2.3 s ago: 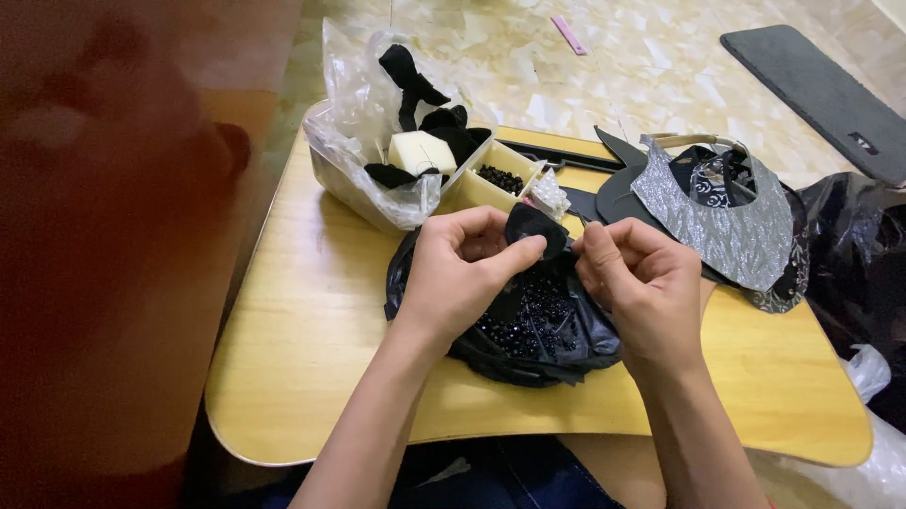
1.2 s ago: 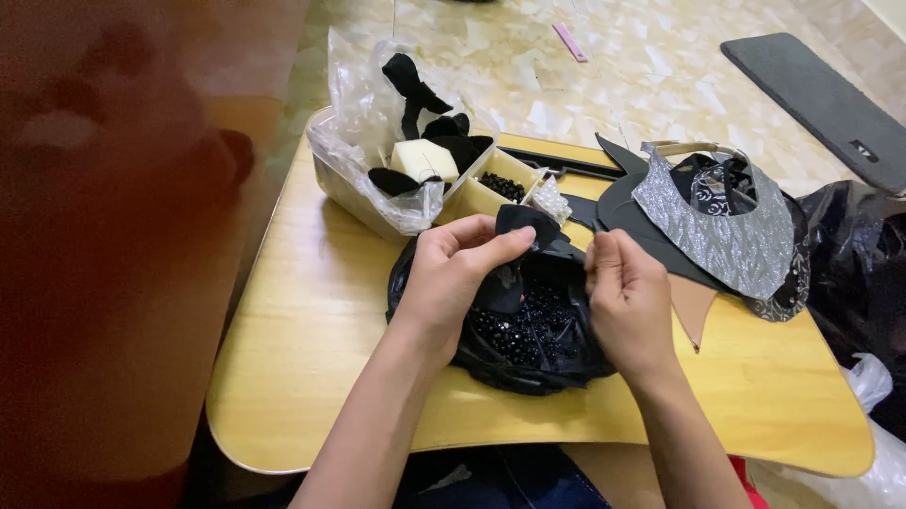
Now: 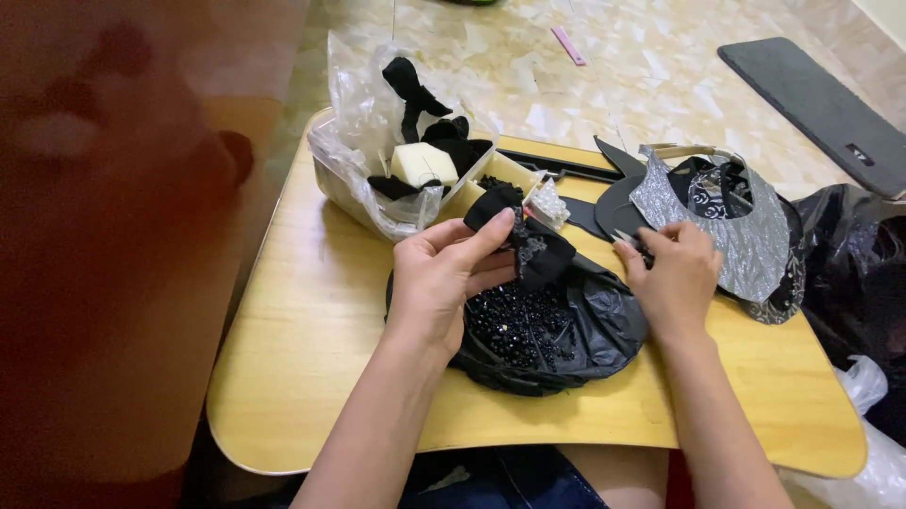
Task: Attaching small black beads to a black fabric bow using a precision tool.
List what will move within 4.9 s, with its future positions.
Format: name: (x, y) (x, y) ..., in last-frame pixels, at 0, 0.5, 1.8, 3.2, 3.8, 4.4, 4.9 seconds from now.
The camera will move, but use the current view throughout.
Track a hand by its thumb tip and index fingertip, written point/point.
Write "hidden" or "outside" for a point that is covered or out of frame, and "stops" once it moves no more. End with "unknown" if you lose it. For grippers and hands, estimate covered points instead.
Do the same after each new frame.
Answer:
black fabric bow with rhinestone: (518, 238) (516, 236) (537, 253) (491, 231) (495, 233) (505, 233) (496, 229)
small black thread snips: (636, 247) hidden hidden (671, 235) (563, 240) (565, 238) (673, 250)
left hand: (514, 216)/(502, 231) (498, 219)/(501, 229) (526, 235)/(531, 241) (528, 241)/(529, 237) (551, 242)/(531, 237) (554, 248)/(535, 240) (535, 242)/(533, 227)
right hand: (621, 245)/(641, 233) (545, 290)/(544, 218) (593, 231)/(582, 219) (676, 236)/(671, 236) (582, 237)/(556, 267) (585, 228)/(562, 274) (648, 229)/(657, 239)

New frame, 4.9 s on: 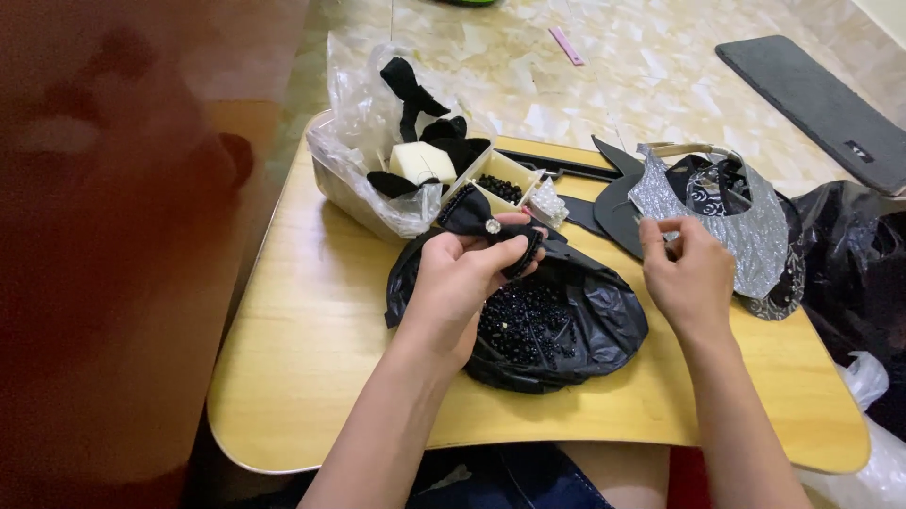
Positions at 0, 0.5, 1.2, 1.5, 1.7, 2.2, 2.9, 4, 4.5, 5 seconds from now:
black fabric bow with rhinestone: (491, 228) (498, 215) (515, 224) (515, 222) (515, 221) (507, 222) (513, 223) (566, 233) (558, 236) (554, 239)
small black thread snips: (670, 247) (640, 245) hidden hidden hidden hidden (668, 274) hidden hidden hidden
left hand: (530, 240)/(528, 225) (508, 268)/(532, 192) (527, 256)/(552, 215) (527, 251)/(551, 214) (522, 254)/(554, 212) (510, 253)/(549, 226) (518, 254)/(552, 229) (572, 249)/(554, 225) (547, 241)/(555, 230) (553, 242)/(563, 245)
right hand: (645, 226)/(654, 237) (634, 243)/(650, 248) (608, 209)/(594, 218) (620, 211)/(602, 220) (619, 214)/(602, 223) (592, 235)/(588, 201) (544, 268)/(552, 214) (587, 232)/(585, 229) (584, 246)/(583, 220) (574, 240)/(571, 245)

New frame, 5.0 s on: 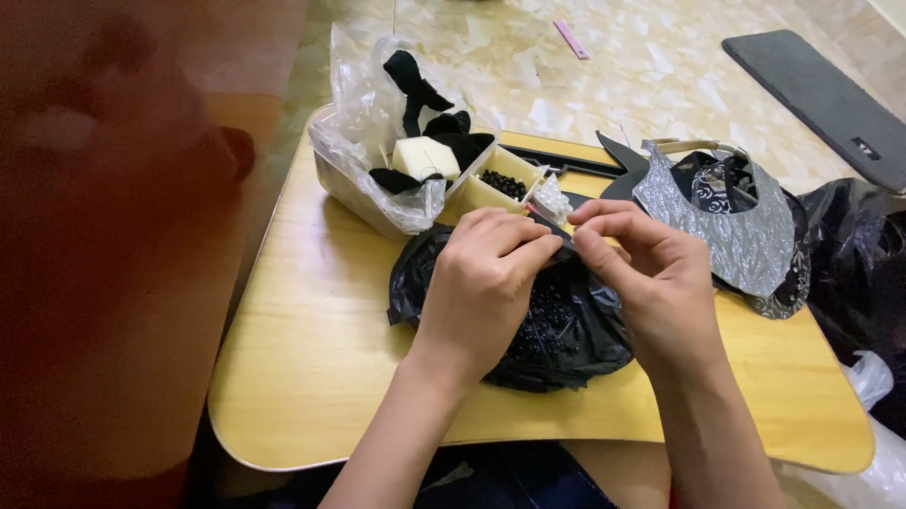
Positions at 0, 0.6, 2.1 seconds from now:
small black thread snips: hidden (642, 246) (566, 245)
left hand: (554, 238)/(564, 241) (554, 240)/(560, 228) (533, 248)/(545, 231)
right hand: (575, 236)/(572, 241) (627, 250)/(632, 238) (583, 249)/(580, 269)

